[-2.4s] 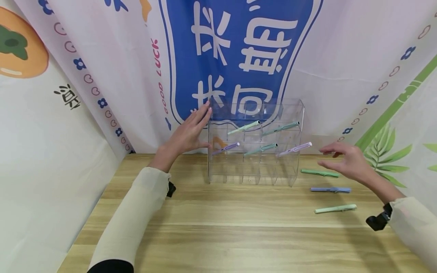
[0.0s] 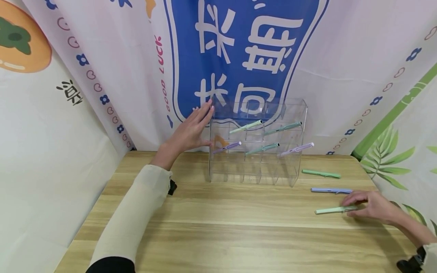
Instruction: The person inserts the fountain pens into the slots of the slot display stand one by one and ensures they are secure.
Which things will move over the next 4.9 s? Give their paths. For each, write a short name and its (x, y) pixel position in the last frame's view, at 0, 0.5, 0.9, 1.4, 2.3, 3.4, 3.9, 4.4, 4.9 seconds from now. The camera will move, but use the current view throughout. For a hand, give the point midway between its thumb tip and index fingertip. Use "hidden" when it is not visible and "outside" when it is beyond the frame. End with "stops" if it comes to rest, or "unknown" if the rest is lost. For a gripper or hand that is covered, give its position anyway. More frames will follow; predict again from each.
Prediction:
pale mint fountain pen: (337, 210) (336, 209) (337, 211) (337, 208) (326, 194) (298, 182) (284, 180) (270, 174) (256, 171)
right hand: (338, 211) (337, 211) (336, 212) (335, 208) (326, 195) (299, 184) (286, 181) (272, 175) (258, 172)

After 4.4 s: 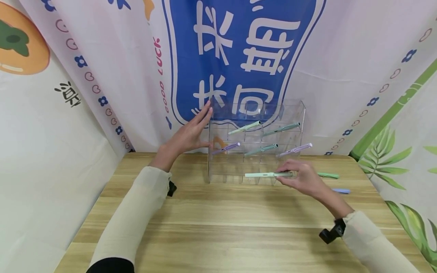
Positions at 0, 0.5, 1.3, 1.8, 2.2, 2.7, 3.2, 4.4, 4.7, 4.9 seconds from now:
pale mint fountain pen: (269, 174) (255, 172) (242, 167) (236, 165) (233, 167) (229, 167) (227, 167) (225, 171) stops
right hand: (270, 176) (256, 172) (242, 168) (236, 166) (232, 166) (228, 166) (225, 167) (223, 169) stops

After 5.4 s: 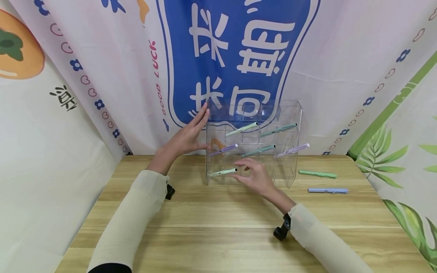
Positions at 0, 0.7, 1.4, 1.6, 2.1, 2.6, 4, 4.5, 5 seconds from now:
right hand: (227, 171) (242, 177) (260, 185) (265, 187) (276, 188) (291, 188) (323, 190) (326, 191) (328, 192)

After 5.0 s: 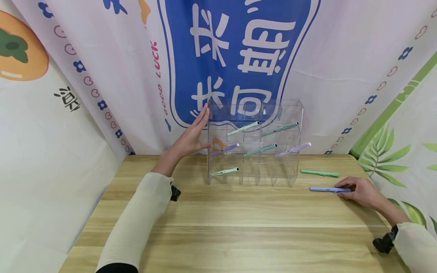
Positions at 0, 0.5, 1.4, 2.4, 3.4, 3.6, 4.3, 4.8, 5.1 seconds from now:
blue fountain pen: (330, 190) (331, 189) (329, 189) (330, 185) (327, 184) (326, 183) (318, 179) (304, 174) (296, 171)
right hand: (330, 191) (331, 190) (331, 190) (333, 185) (331, 182) (330, 182) (323, 178) (310, 174) (302, 171)

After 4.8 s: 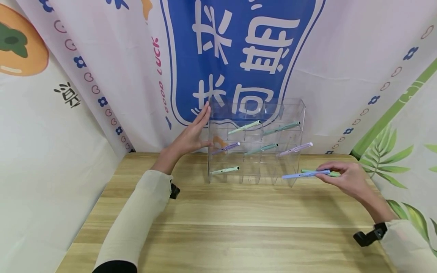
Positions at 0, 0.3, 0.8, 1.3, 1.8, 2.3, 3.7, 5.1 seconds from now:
blue fountain pen: (306, 174) (298, 171) (286, 165) (278, 164) (270, 164) (266, 166) (260, 172) (260, 171)
right hand: (311, 174) (303, 171) (292, 166) (281, 165) (273, 165) (268, 166) (259, 171) (263, 172)

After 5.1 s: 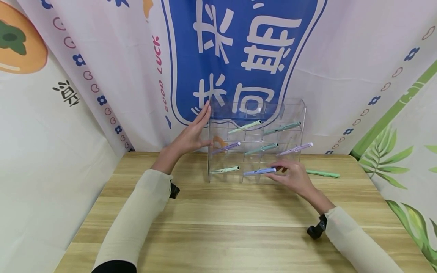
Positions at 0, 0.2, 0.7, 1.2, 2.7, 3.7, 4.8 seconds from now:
right hand: (263, 172) (266, 172) (274, 175) (289, 176) (321, 176) stops

